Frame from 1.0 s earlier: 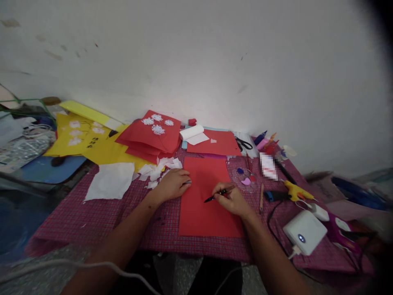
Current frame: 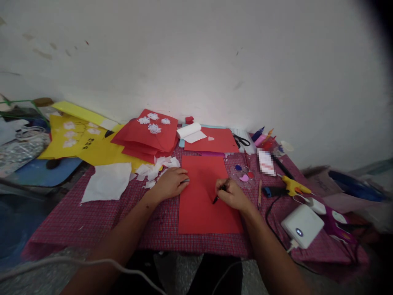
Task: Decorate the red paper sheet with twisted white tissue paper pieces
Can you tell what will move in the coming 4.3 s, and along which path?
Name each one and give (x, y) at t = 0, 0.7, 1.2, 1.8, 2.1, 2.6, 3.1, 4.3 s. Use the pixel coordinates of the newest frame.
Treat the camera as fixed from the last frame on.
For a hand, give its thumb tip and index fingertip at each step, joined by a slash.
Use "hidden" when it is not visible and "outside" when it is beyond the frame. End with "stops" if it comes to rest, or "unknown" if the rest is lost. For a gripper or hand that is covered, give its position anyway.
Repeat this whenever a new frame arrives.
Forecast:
black pen: (220, 192) (222, 175) (212, 182) (214, 183) (234, 172) (235, 169) (231, 167) (231, 167)
left hand: (189, 182)/(189, 183) (191, 182)/(194, 178) (195, 186)/(198, 181) (197, 188)/(194, 188) (190, 180)/(195, 167) (187, 181)/(189, 179) (186, 182)/(188, 181) (170, 167)/(174, 163)
right hand: (220, 193)/(219, 196) (222, 178)/(220, 174) (215, 182)/(211, 180) (210, 184)/(206, 181) (224, 174)/(222, 168) (231, 174)/(230, 167) (226, 176)/(223, 175) (221, 177)/(229, 189)

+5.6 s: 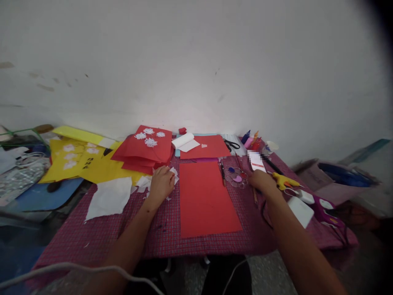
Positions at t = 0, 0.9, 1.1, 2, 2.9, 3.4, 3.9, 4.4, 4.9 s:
wooden pencil-like tool: (255, 195) (255, 195) (243, 175) (217, 168) (206, 174) (208, 175) (204, 174) (203, 175) (206, 173)
left hand: (174, 176)/(174, 177) (190, 200)/(196, 187) (192, 207)/(198, 194) (184, 188)/(184, 188) (176, 175)/(175, 175) (174, 169)/(174, 173) (175, 170)/(175, 172) (168, 167)/(168, 168) (173, 167)/(171, 169)
right hand: (247, 177)/(252, 178) (250, 170)/(253, 175) (244, 165)/(243, 170) (216, 168)/(215, 169) (205, 173)/(204, 176) (204, 174)/(202, 173) (203, 173)/(199, 177) (202, 174)/(199, 175) (204, 172)/(203, 174)

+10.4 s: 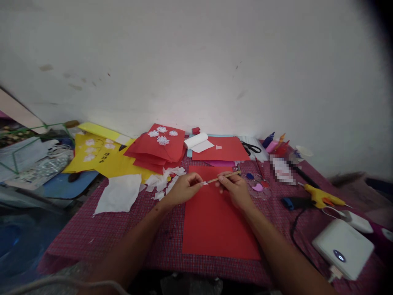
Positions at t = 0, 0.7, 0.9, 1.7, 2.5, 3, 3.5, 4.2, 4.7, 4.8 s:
small white tissue piece: (204, 184) (195, 201) stops
small white tissue piece: hidden hidden hidden (183, 170) (180, 169) (198, 179) stops
left hand: (203, 185)/(202, 186) (191, 190)/(197, 192) (180, 172)/(187, 169) (189, 182)/(186, 181) (180, 170)/(180, 173) (199, 179)/(196, 180) (197, 182)/(201, 179) (200, 178)/(199, 180) (199, 179)/(201, 180) (199, 181)/(201, 180)

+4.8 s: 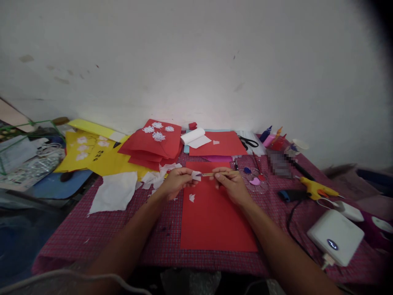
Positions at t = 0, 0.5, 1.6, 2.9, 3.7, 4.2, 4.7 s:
wooden pencil-like tool: (216, 174) (219, 172) (217, 175) (218, 175) (218, 176) (228, 171) (227, 170)
small white tissue piece: (196, 175) (198, 174) (198, 178) (201, 180) (201, 180) (197, 180) (192, 204)
right hand: (216, 174)/(213, 173) (219, 172)/(216, 170) (217, 175)/(214, 174) (216, 174)/(213, 175) (216, 176)/(212, 176) (225, 169)/(223, 170) (225, 169)/(222, 171)

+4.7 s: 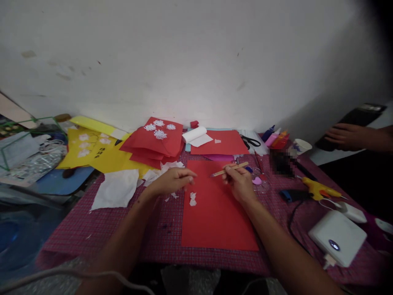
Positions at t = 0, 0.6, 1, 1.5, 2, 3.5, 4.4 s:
wooden pencil-like tool: (228, 170) (226, 171) (226, 171) (224, 172) (219, 174) (221, 176) (218, 177)
small white tissue piece: hidden hidden hidden (183, 170) (198, 178) (208, 179) (207, 183)
left hand: (191, 178)/(195, 178) (182, 176)/(184, 176) (180, 180)/(184, 179) (182, 170)/(184, 170) (196, 177)/(197, 172) (201, 182)/(203, 179) (205, 185)/(205, 187)
right hand: (226, 168)/(224, 170) (224, 170)/(221, 172) (223, 170)/(221, 172) (222, 170)/(220, 172) (218, 174)/(213, 175) (213, 181)/(216, 180) (212, 183)/(214, 182)

